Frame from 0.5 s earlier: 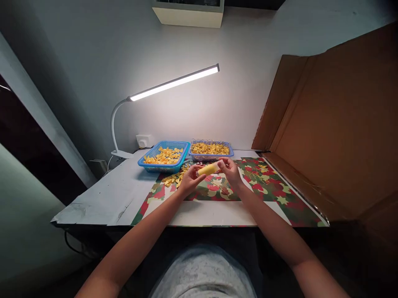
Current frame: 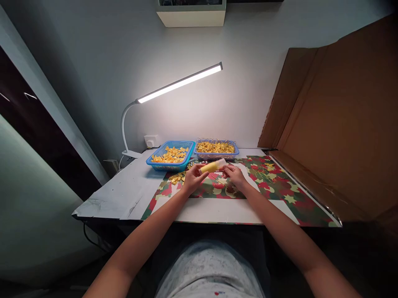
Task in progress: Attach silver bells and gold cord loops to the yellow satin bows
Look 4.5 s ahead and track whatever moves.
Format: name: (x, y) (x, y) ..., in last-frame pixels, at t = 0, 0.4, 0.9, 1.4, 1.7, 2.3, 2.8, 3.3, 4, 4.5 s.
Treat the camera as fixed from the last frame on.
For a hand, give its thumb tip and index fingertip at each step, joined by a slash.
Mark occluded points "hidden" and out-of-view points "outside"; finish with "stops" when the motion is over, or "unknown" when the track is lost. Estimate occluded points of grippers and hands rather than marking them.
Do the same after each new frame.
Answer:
yellow thread spool: (213, 166) (194, 157) (212, 166) (210, 166) (211, 168) (213, 174) (211, 179) (214, 171) (214, 170) (229, 159)
left hand: (209, 172)/(207, 167) (190, 160)/(188, 157) (206, 172)/(204, 165) (204, 170)/(203, 165) (206, 173)/(203, 164) (212, 182)/(211, 171) (207, 172)/(206, 173) (210, 177)/(208, 168) (207, 173)/(209, 174) (194, 162)/(198, 160)

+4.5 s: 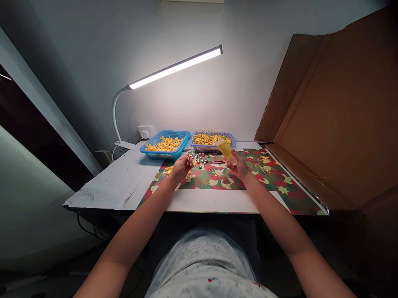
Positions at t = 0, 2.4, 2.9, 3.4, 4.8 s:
yellow thread spool: (226, 151) (225, 155) (222, 156) (223, 156) (233, 155)
right hand: (230, 148)/(226, 156) (232, 151)/(229, 153) (230, 151)/(228, 152) (229, 151)/(227, 153) (241, 151)/(238, 153)

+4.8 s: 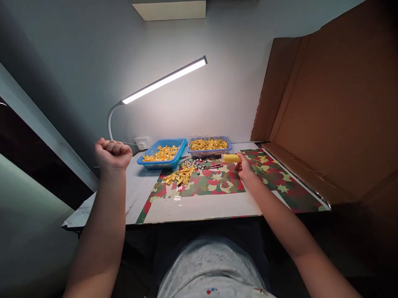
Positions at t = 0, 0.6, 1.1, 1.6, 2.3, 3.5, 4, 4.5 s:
right hand: (238, 153)/(235, 155) (239, 154)/(237, 155) (238, 152)/(233, 155) (238, 147)/(236, 157) (241, 152)/(238, 154) (238, 149)/(237, 155) (235, 152)/(239, 156) (221, 162)/(228, 163)

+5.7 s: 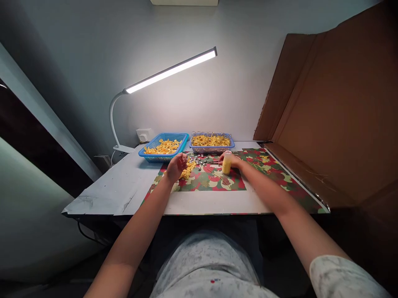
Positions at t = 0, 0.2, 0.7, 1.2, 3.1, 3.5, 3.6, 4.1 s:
yellow thread spool: (227, 163) (227, 163) (227, 163) (227, 163) (285, 145) (290, 142) (289, 143) (284, 149)
red thread snips: (213, 162) (223, 156) (233, 174) (232, 175) (292, 138) (296, 135) (298, 133) (232, 162)

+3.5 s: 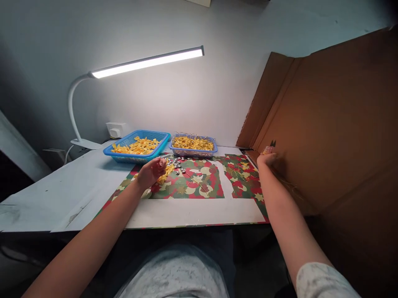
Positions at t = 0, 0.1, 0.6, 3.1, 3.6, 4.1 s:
yellow thread spool: (267, 152) (266, 153) (261, 159) (261, 159) hidden hidden
red thread snips: (272, 146) (274, 145) (213, 168) (212, 172) stops
left hand: (162, 158)/(158, 166) (162, 158)/(158, 166) (159, 154)/(160, 162) outside outside unknown
right hand: (260, 146)/(266, 145) (260, 144)/(266, 142) (212, 170)/(215, 168) unknown

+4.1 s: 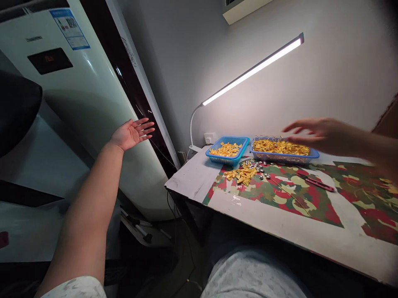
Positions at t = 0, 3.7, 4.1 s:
right hand: (285, 139)/(284, 136) (318, 62)/(309, 82) (273, 146)/(281, 156)

